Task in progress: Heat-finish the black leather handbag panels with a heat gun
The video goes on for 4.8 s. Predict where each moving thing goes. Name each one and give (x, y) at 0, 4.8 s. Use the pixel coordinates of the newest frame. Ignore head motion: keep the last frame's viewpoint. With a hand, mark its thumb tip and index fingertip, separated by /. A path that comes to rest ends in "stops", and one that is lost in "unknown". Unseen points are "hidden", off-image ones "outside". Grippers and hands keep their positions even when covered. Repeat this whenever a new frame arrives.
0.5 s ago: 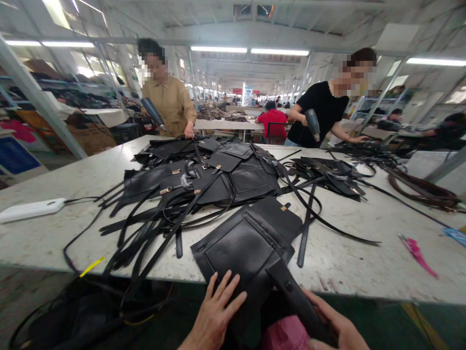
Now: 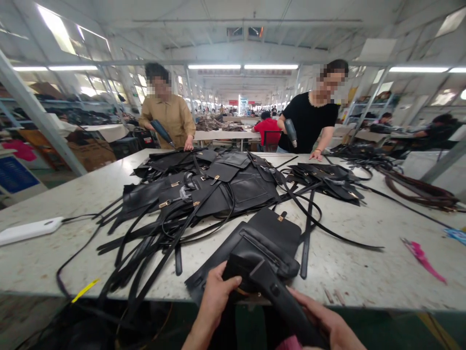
black heat gun with hose: (280, 299) (213, 265)
right hand: outside/(280, 290) (200, 264)/(198, 257)

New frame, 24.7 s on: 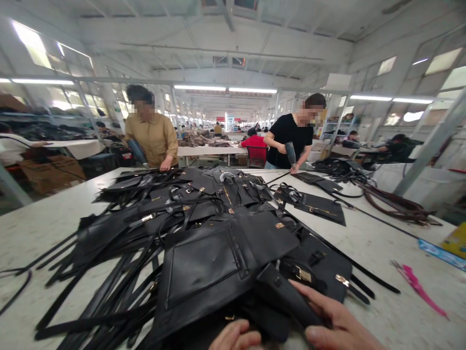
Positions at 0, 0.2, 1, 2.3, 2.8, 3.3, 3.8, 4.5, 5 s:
black heat gun with hose: (290, 298) (282, 286) (264, 279) (252, 245) (226, 254) (182, 297) (186, 307) outside outside
black leather handbag panel: (222, 264) (221, 263) (218, 259) (225, 284) (216, 286) (224, 273) (224, 271) (232, 284) (231, 286)
right hand: (308, 332)/(284, 283) (295, 311)/(283, 272) (270, 297)/(257, 260) (237, 237)/(235, 233) (209, 258)/(213, 232) (171, 305)/(174, 269) (170, 315)/(174, 275) outside outside

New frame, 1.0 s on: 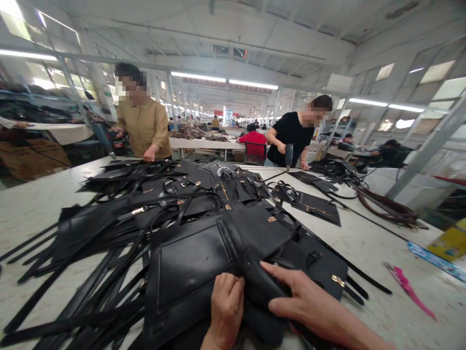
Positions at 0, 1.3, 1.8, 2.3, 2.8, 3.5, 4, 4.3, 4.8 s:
black heat gun with hose: (266, 282) (253, 245) (225, 254) (175, 301) (179, 311) outside outside outside outside
black leather handbag panel: (215, 258) (220, 284) (212, 288) (220, 273) (221, 271) (230, 285) (228, 288) stops
left hand: (241, 284)/(247, 286) (262, 300)/(263, 309) (149, 279)/(145, 272) (147, 284)/(153, 286) (149, 286)/(153, 288) outside outside outside outside
right hand: (274, 303)/(258, 262) (237, 236)/(233, 231) (207, 259)/(211, 229) (163, 311)/(166, 269) (161, 322)/(166, 276) outside outside outside outside

